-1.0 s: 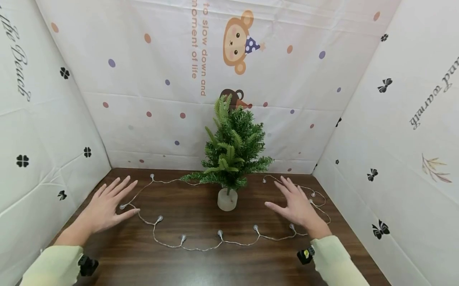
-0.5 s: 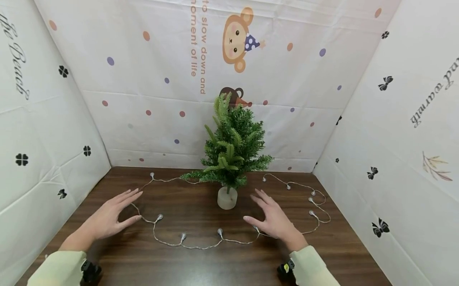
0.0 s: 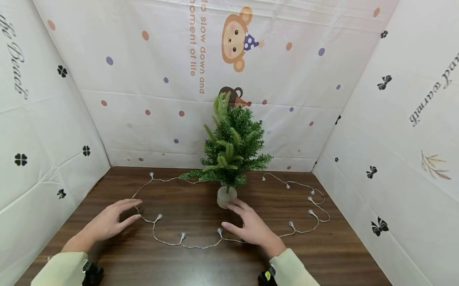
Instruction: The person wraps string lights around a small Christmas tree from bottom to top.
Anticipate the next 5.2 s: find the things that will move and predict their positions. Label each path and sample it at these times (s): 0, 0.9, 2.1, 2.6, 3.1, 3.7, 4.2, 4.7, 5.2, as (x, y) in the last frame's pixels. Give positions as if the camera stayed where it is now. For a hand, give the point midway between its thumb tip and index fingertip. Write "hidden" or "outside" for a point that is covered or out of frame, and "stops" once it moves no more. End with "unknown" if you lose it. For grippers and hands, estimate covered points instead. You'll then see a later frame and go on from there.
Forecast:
white globe string lights: (220, 237) (220, 237) (217, 234) (215, 233) (216, 233) (219, 232) (213, 237) (230, 215) (224, 188)
left hand: (139, 210) (143, 218) (143, 222) (142, 221) (143, 216) (144, 212) (146, 205) (151, 196) (156, 177)
right hand: (226, 216) (181, 237) (157, 241) (159, 242) (161, 240) (172, 231) (194, 216) (221, 200) (236, 197)

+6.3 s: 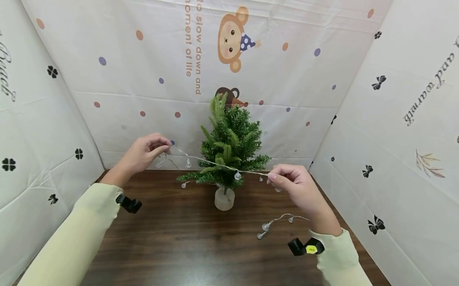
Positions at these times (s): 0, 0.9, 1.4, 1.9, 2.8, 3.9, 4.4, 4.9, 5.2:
white globe string lights: (238, 172) (269, 175) (287, 178) (300, 174) (302, 165) (311, 169) (294, 164) (303, 177) (303, 152)
left hand: (170, 148) (187, 154) (196, 166) (208, 177) (221, 180) (303, 141) (305, 132) (299, 125) (294, 120)
right hand: (272, 181) (315, 182) (333, 184) (341, 173) (337, 155) (310, 136) (306, 130) (304, 152) (313, 163)

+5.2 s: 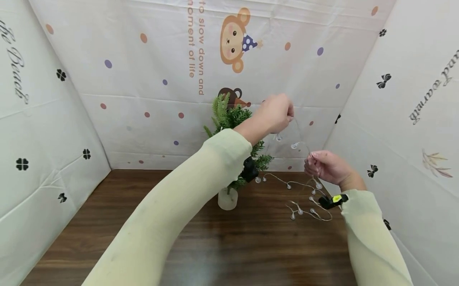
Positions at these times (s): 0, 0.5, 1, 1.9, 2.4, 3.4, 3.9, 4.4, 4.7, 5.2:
white globe string lights: (305, 151) (304, 144) (316, 162) (309, 180) (295, 164) (295, 162) (303, 176) (304, 162) (304, 162) (289, 162)
left hand: (296, 120) (292, 116) (288, 122) (285, 129) (289, 120) (290, 117) (290, 117) (288, 114) (285, 113) (278, 118)
right hand: (315, 162) (316, 156) (317, 133) (298, 119) (294, 108) (307, 133) (305, 149) (317, 155) (328, 138) (315, 92)

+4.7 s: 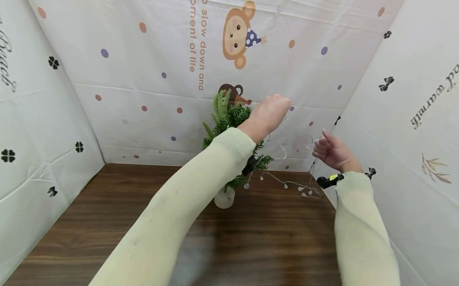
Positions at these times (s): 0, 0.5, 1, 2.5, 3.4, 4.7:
white globe string lights: (305, 163) (290, 163) (278, 157) (253, 170) (259, 163) (271, 158)
left hand: (288, 112) (280, 118) (274, 109) (231, 77) (227, 80) (200, 78)
right hand: (329, 139) (319, 92) (298, 64) (235, 73) (257, 92) (286, 101)

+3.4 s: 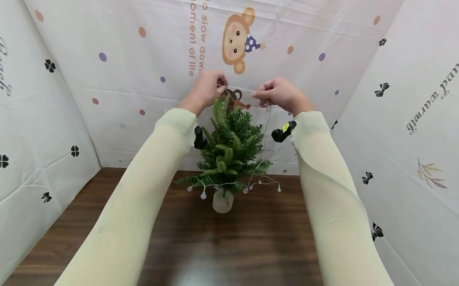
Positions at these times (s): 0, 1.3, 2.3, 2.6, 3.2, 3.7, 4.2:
white globe string lights: (258, 167) (269, 162) (266, 151) (266, 147) (267, 145) (268, 145) (264, 144)
left hand: (226, 85) (199, 83) (182, 87) (183, 90) (185, 89) (182, 104) (174, 111)
right hand: (256, 97) (285, 106) (306, 100) (309, 84) (304, 60) (312, 60) (300, 68)

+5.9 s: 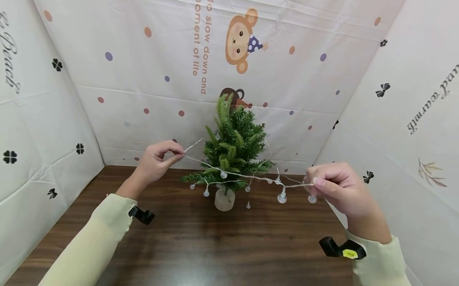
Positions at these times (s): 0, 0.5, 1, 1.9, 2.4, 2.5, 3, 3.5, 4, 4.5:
white globe string lights: (247, 176) (247, 176) (248, 162) (263, 157) (265, 155) (265, 153) (263, 148) (256, 144) (259, 147) (259, 149)
left hand: (184, 157) (203, 164) (212, 164) (260, 140) (297, 133) (298, 136) (298, 125) (293, 115) (289, 118) (285, 118)
right hand: (319, 190) (347, 174) (353, 144) (343, 115) (334, 108) (333, 107) (335, 138) (326, 169) (353, 115) (323, 64)

